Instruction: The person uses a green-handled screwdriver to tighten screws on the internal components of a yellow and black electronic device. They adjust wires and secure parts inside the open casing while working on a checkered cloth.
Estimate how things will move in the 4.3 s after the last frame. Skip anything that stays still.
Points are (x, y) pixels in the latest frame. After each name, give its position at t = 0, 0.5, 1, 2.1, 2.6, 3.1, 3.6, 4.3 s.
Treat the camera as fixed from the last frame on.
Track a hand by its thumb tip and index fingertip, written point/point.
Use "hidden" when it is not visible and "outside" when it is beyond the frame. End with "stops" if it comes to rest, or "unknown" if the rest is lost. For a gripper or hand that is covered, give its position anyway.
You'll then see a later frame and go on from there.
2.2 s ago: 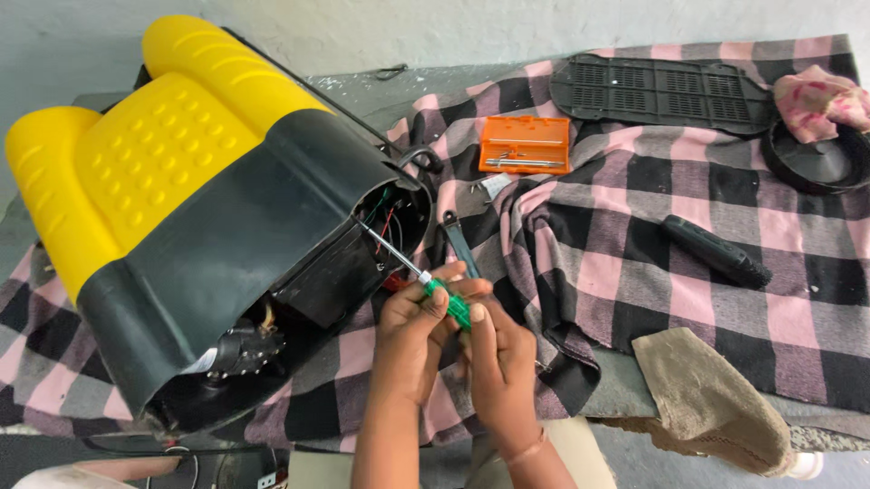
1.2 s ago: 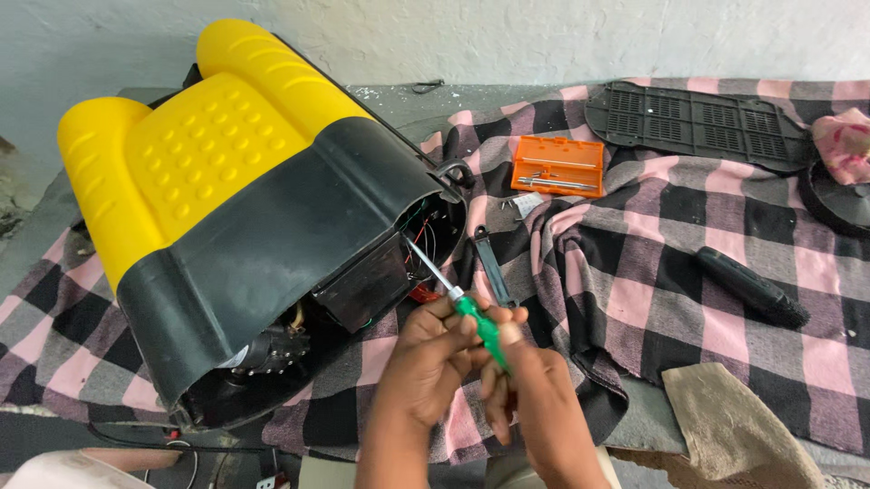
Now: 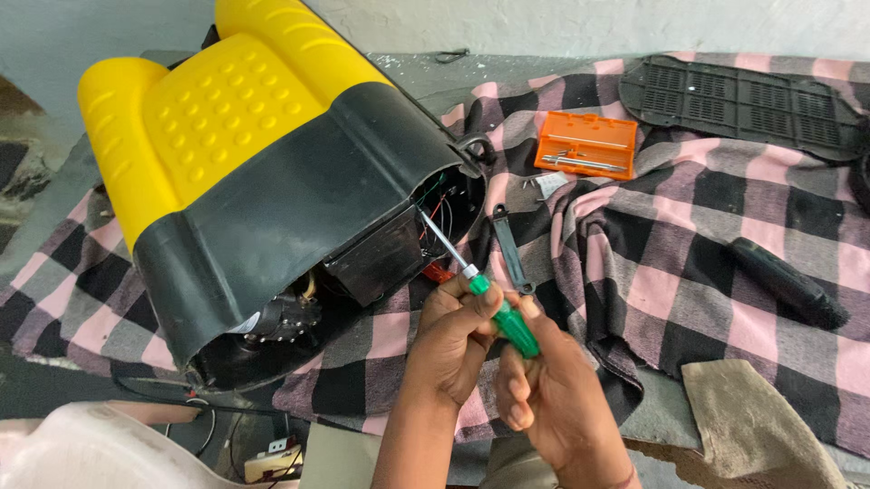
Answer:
green-handled screwdriver: (478, 284) (463, 281) (484, 281) (474, 281) (469, 313) (495, 287) (555, 266) (497, 276)
left hand: (496, 292)/(494, 289) (470, 286)/(473, 285) (495, 289)/(510, 274) (485, 280)/(485, 287) (471, 338)/(474, 327) (394, 307)/(379, 292) (336, 305)/(385, 282) (334, 319)/(378, 293)
right hand: (534, 307)/(489, 309) (486, 336)/(501, 307) (541, 304)/(508, 327) (519, 292)/(492, 324) (485, 355)/(475, 342) (514, 319)/(498, 321) (560, 298)/(531, 294) (356, 289)/(383, 276)

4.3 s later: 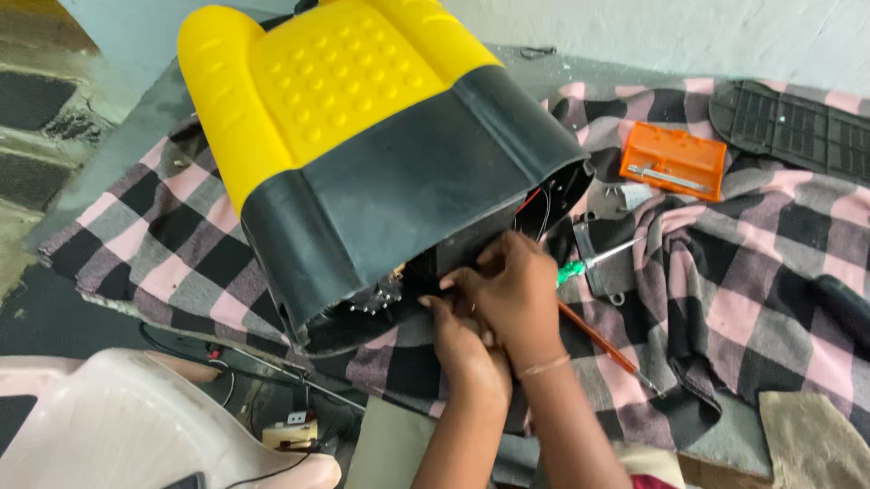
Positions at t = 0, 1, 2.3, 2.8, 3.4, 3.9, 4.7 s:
left hand: (420, 297)/(468, 279) (438, 289)/(479, 273) (444, 275)/(482, 268) (449, 278)/(485, 273) (447, 278)/(480, 270) (448, 278)/(482, 270) (430, 256)/(440, 259)
right hand: (459, 270)/(491, 261) (630, 286)/(638, 280) (695, 215)/(696, 203) (699, 170)/(701, 167) (684, 172)/(693, 176) (712, 157)/(719, 167) (462, 264)/(474, 249)

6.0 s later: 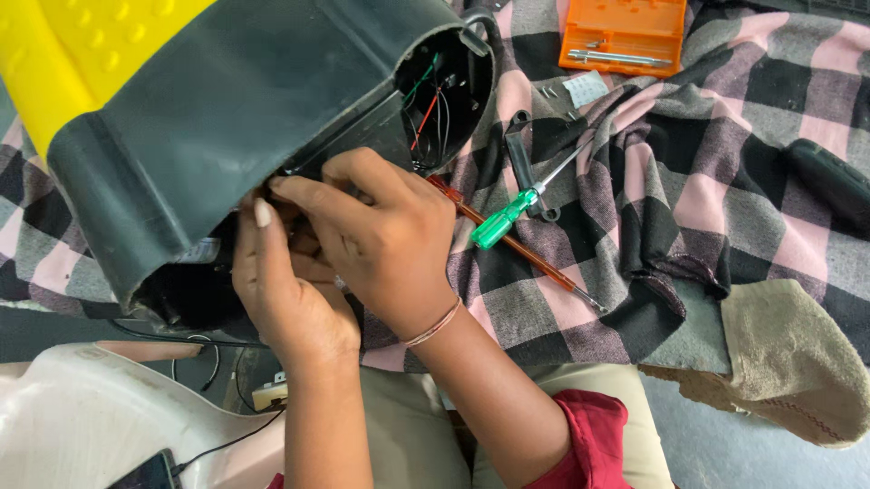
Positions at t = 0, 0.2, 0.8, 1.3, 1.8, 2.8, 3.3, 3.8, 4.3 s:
green-handled screwdriver: (529, 197) (529, 197) (529, 197) (529, 197) (529, 197) (498, 211) (487, 411) (337, 390) (332, 333)
left hand: (249, 204)/(290, 182) (239, 210)/(276, 187) (244, 214)/(255, 182) (240, 203)/(247, 174) (233, 213)/(255, 177) (254, 256)/(252, 213) (349, 310)/(407, 271) (221, 330)/(200, 253) (241, 274)/(242, 198)
right hand: (303, 198)/(277, 179) (301, 205)/(273, 185) (284, 212)/(249, 195) (249, 193)/(281, 168) (242, 188)/(277, 179) (417, 272)/(460, 238) outside outside (379, 440)/(387, 426)

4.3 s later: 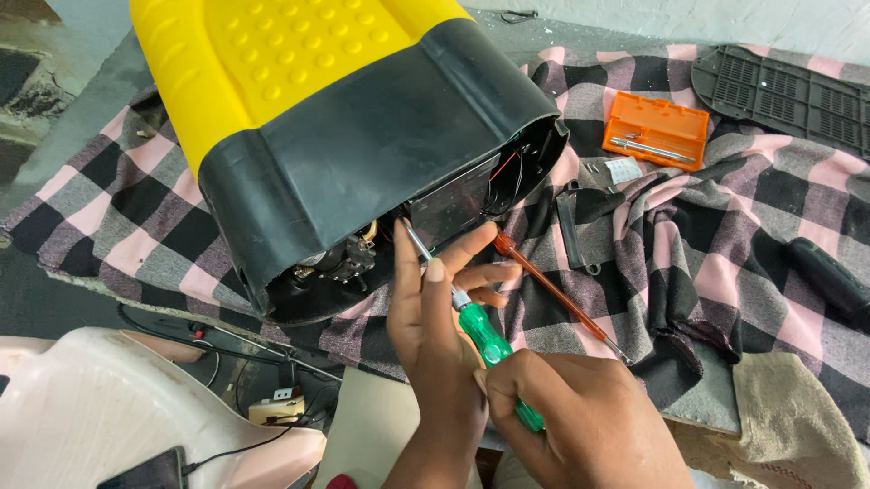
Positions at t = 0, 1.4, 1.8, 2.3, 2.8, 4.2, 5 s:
green-handled screwdriver: (472, 318) (459, 308) (478, 299) (484, 295) (477, 289) (454, 308) (444, 315)
left hand: (434, 260)/(408, 208) (425, 249)/(401, 197) (441, 241)/(414, 190) (442, 255)/(425, 237) (446, 257)/(467, 242) (416, 262)/(432, 265) (398, 259)/(432, 251)
right hand: (495, 409)/(512, 394) (480, 404)/(493, 380) (496, 366)/(533, 308) (517, 327)/(516, 324) (544, 306)/(524, 294) (488, 393)/(504, 324) (462, 422)/(511, 393)

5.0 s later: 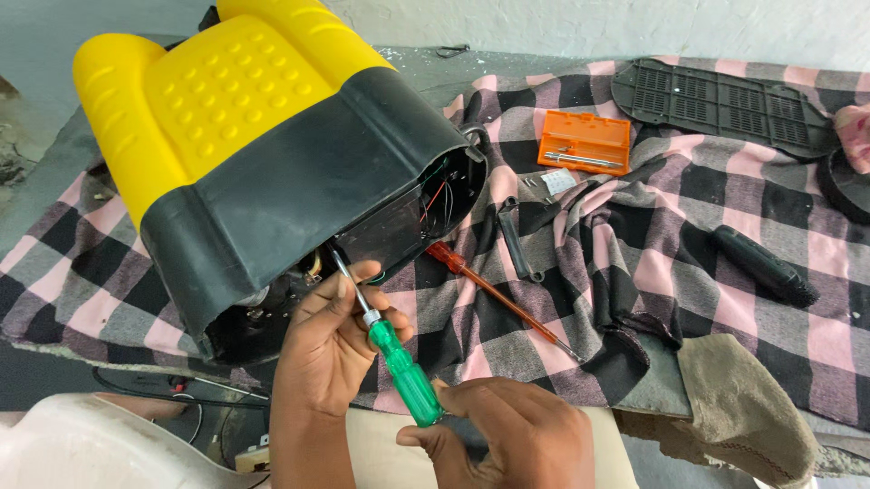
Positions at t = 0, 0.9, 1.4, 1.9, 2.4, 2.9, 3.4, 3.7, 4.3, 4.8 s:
left hand: (338, 284)/(371, 273) (334, 276)/(352, 278) (335, 280)/(362, 273) (348, 296)/(364, 291) (361, 309)/(382, 289) (360, 298)/(378, 302) (376, 298)/(378, 299) (378, 330)/(394, 292) (379, 328)/(389, 297) (357, 335)/(384, 288)
right hand: (400, 433)/(447, 400) (420, 437)/(448, 404) (411, 433)/(458, 417) (419, 428)/(458, 366) (413, 414)/(462, 394) (421, 400)/(461, 400) (438, 418)/(467, 392) (439, 400)/(472, 406) (438, 418)/(460, 383) (410, 438)/(461, 415)

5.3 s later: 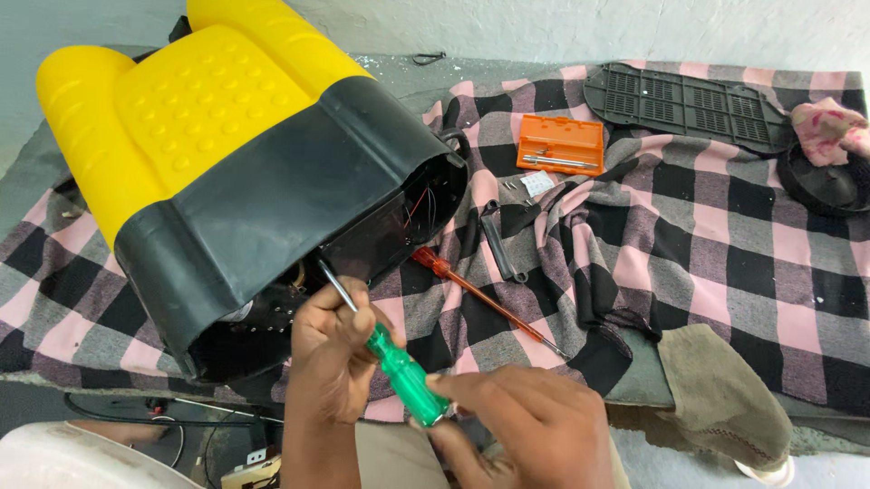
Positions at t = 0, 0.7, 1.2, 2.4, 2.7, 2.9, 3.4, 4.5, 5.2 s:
green-handled screwdriver: (377, 338) (383, 319) (384, 319) (361, 349) (404, 336) (432, 320) (448, 318) (446, 320) (434, 330)
left hand: (367, 310)/(365, 298) (374, 328)/(373, 290) (367, 335)/(372, 284) (319, 279)/(322, 270) (329, 272)/(315, 249) (330, 264)/(323, 251) (322, 257)/(315, 244) (318, 249)/(325, 244) (310, 243)/(308, 236)
right hand: (428, 424)/(445, 387) (428, 413)/(465, 343) (425, 398)/(461, 383) (392, 424)/(389, 360) (459, 368)/(423, 336) (500, 336)/(458, 321) (511, 328)/(470, 318) (500, 327)/(467, 319) (492, 337)/(460, 330)

